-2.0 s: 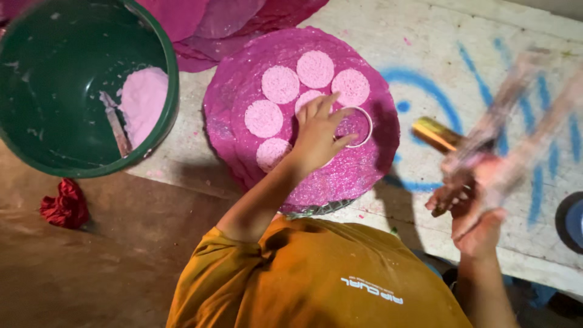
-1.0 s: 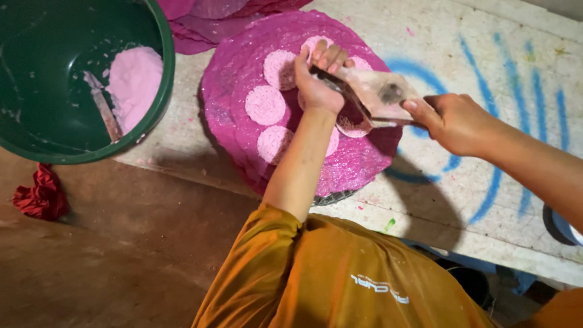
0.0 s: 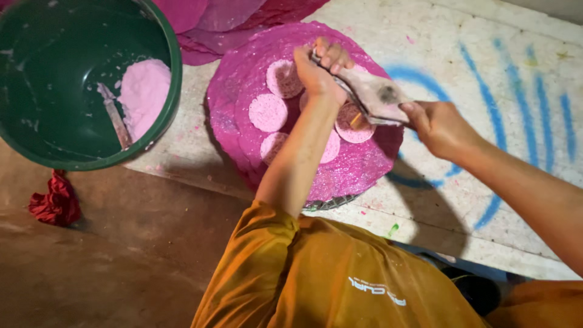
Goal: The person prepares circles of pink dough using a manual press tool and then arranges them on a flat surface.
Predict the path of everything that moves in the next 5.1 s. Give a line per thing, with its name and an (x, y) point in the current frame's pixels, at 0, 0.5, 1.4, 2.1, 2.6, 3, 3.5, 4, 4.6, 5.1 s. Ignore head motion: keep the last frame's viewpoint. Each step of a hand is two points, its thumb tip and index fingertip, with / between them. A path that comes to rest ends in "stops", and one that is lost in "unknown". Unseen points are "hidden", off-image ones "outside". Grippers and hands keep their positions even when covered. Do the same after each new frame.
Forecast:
manual dough press with brass nozzle: (373, 97) (381, 88) (481, 144) (483, 155) (482, 154) (484, 163) (476, 159) (304, 275) (37, 275) outside
thin white ring mold: (355, 124) (355, 124) (355, 124) (355, 124) (360, 123) (362, 149) (356, 163) (343, 156) stops
left hand: (307, 42)/(319, 55) (349, 81)/(351, 86) (352, 153)/(370, 128) (350, 144)/(360, 120) (368, 148)/(365, 97) (373, 176)/(355, 123) (363, 175)/(358, 147) (304, 314)/(336, 283) (1, 253)/(19, 241) outside
right hand: (402, 103)/(402, 115) (419, 105)/(420, 127) (489, 186)/(453, 159) (489, 197)/(454, 167) (485, 197)/(451, 168) (491, 200)/(456, 173) (481, 200)/(448, 171) (347, 282)/(343, 223) (105, 293)/(129, 261) (15, 116)/(11, 83)

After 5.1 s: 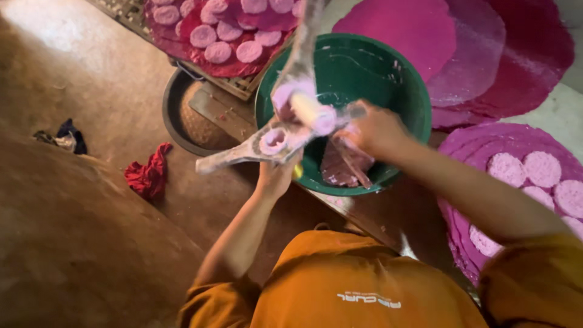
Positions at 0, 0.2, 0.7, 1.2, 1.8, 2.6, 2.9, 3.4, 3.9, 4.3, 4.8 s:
manual dough press with brass nozzle: (287, 128) (295, 124) (292, 131) (280, 107) (321, 138) (305, 131) (323, 133) (299, 100) (294, 83) (421, 135) (547, 262)
wooden-handled spatula: (351, 162) (359, 154) (381, 132) (371, 167) (429, 127) (386, 123) (442, 133) (351, 148) (361, 151) (359, 153) (356, 156)
left hand: (304, 146)/(298, 132) (314, 132)/(293, 106) (314, 133)/(290, 111) (304, 108)/(278, 83) (340, 148)/(332, 114) (322, 140)/(316, 114) (333, 147)/(328, 104) (318, 114)/(304, 81) (308, 102)/(276, 66) (398, 171)/(413, 151) (513, 260)/(531, 235)
right hand: (340, 139)/(347, 117) (350, 139)/(355, 139) (375, 145)/(375, 141) (388, 171)/(375, 165) (360, 151)/(352, 140) (429, 137)/(409, 128) (372, 150)/(371, 145) (365, 163)/(357, 143) (378, 169)/(369, 151) (489, 128)/(479, 85) outside

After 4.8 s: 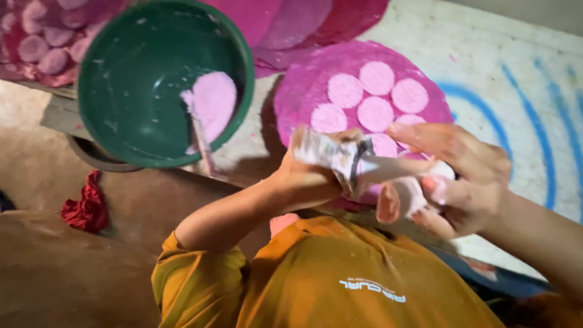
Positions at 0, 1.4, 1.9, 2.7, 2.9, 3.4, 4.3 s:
manual dough press with brass nozzle: (369, 171) (424, 143) (394, 140) (378, 138) (379, 148) (381, 137) (501, 146)
left hand: (362, 177)/(368, 149) (335, 100)/(376, 67) (303, 108)/(320, 110) (289, 99)/(309, 105) (299, 107)/(316, 114) (304, 97)/(322, 103) (378, 190)/(360, 146)
right hand: (412, 193)/(426, 171) (489, 161)/(435, 186) (446, 147)/(437, 165) (416, 151)/(417, 167) (418, 155)/(432, 182) (419, 147)/(424, 168) (538, 184)/(482, 162)

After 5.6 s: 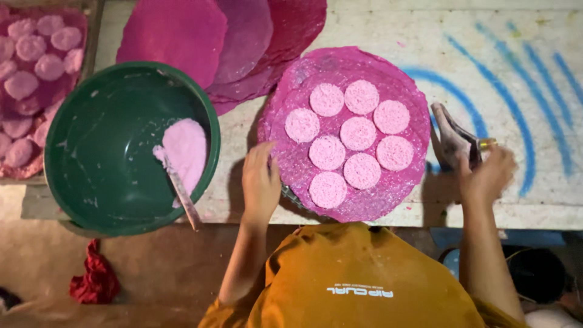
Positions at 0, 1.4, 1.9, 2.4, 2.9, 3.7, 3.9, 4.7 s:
manual dough press with brass nozzle: (460, 141) (492, 156) (492, 156) (475, 147) (497, 153) (321, 122) (303, 118) (298, 114)
thin white ring mold: hidden hidden hidden hidden (257, 178) (283, 156) (291, 149) (291, 149)
round magenta mat with dough circles: (351, 133) (560, 76) (534, 73) stops
left hand: (274, 160)/(271, 145) (551, 30)/outside (427, 94)/(421, 76) (267, 171)/(259, 160) (249, 181)/(245, 180) (255, 88)/(272, 92) (236, 93)/(253, 101) (242, 87)/(254, 97)
right hand: (459, 156)/(486, 148) outside (523, 132)/(533, 110) (469, 180)/(502, 164) (519, 163)/(503, 149) (370, 121)/(386, 151) (341, 115)/(370, 141) (331, 117)/(343, 121)

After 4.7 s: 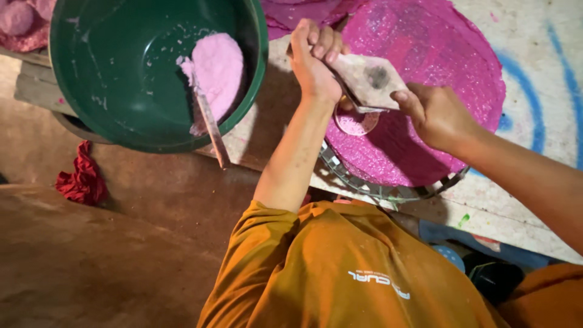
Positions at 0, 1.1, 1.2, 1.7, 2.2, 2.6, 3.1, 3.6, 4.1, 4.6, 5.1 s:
manual dough press with brass nozzle: (366, 82) (403, 312) (368, 313) (110, 150) (58, 131) (59, 135) (12, 123) (86, 126) (50, 86) (50, 66) (98, 117)
wooden-handled spatula: (210, 120) (210, 120) (210, 120) (212, 84) (214, 46) (202, 47) (185, 103) (104, 71) (120, 115) (120, 93) (62, 65)
left hand: (302, 26)/(311, 44) (361, 283)/(373, 254) (336, 265)/(342, 241) (158, 189)/(169, 164) (102, 112)/(52, 100) (101, 112)/(43, 104) (59, 105)/outside (148, 131)/(89, 84) (97, 95)/(59, 63) (91, 72)/(5, 29) (140, 117)/(126, 82)
right hand: (398, 94)/(402, 102) (473, 321)/(438, 281) (472, 305)/(431, 278) (196, 14)/outside (222, 49)/(225, 46) (224, 52)/(204, 53) (220, 96)/(216, 96) (138, 123)/(130, 116) (185, 119)/(159, 99) (183, 97)/(166, 76) (145, 121)/(135, 111)

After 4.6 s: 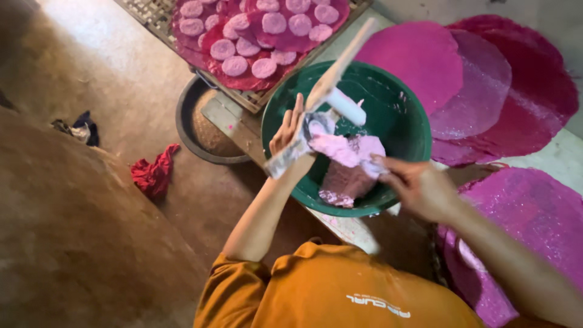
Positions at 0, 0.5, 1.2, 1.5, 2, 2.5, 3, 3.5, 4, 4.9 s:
manual dough press with brass nozzle: (312, 123) (321, 164) (312, 153) (303, 128) (299, 116) (251, 149) (260, 161) (272, 166) (281, 160) (282, 176)
wooden-handled spatula: (378, 167) (433, 163) (445, 167) (346, 157) (353, 173) (539, 235) (490, 203) stops
green plastic bowl: (346, 138) (346, 138) (346, 138) (346, 138) (346, 138) (346, 138) (347, 140) (352, 149) stops
lump of pink dough: (353, 171) (353, 171) (353, 171) (353, 171) (353, 171) (353, 171) (353, 171) (340, 190) (347, 194) (354, 185)
left hand: (318, 132)/(299, 94) (335, 174)/(339, 149) (318, 138)/(326, 133) (317, 138)/(305, 118) (311, 127)/(289, 99) (274, 167)/(271, 161) (284, 170)/(280, 161) (294, 165)/(272, 151) (302, 161)/(284, 142) (309, 172)/(298, 161)
right hand: (382, 178)/(374, 159) (369, 187)/(366, 178) (386, 180)/(380, 172) (360, 171)/(350, 149) (363, 187)/(353, 167) (532, 251)/(537, 252) (393, 135)/(399, 138) (349, 177)/(352, 164) (353, 153)/(343, 162) (313, 200)/(309, 174)

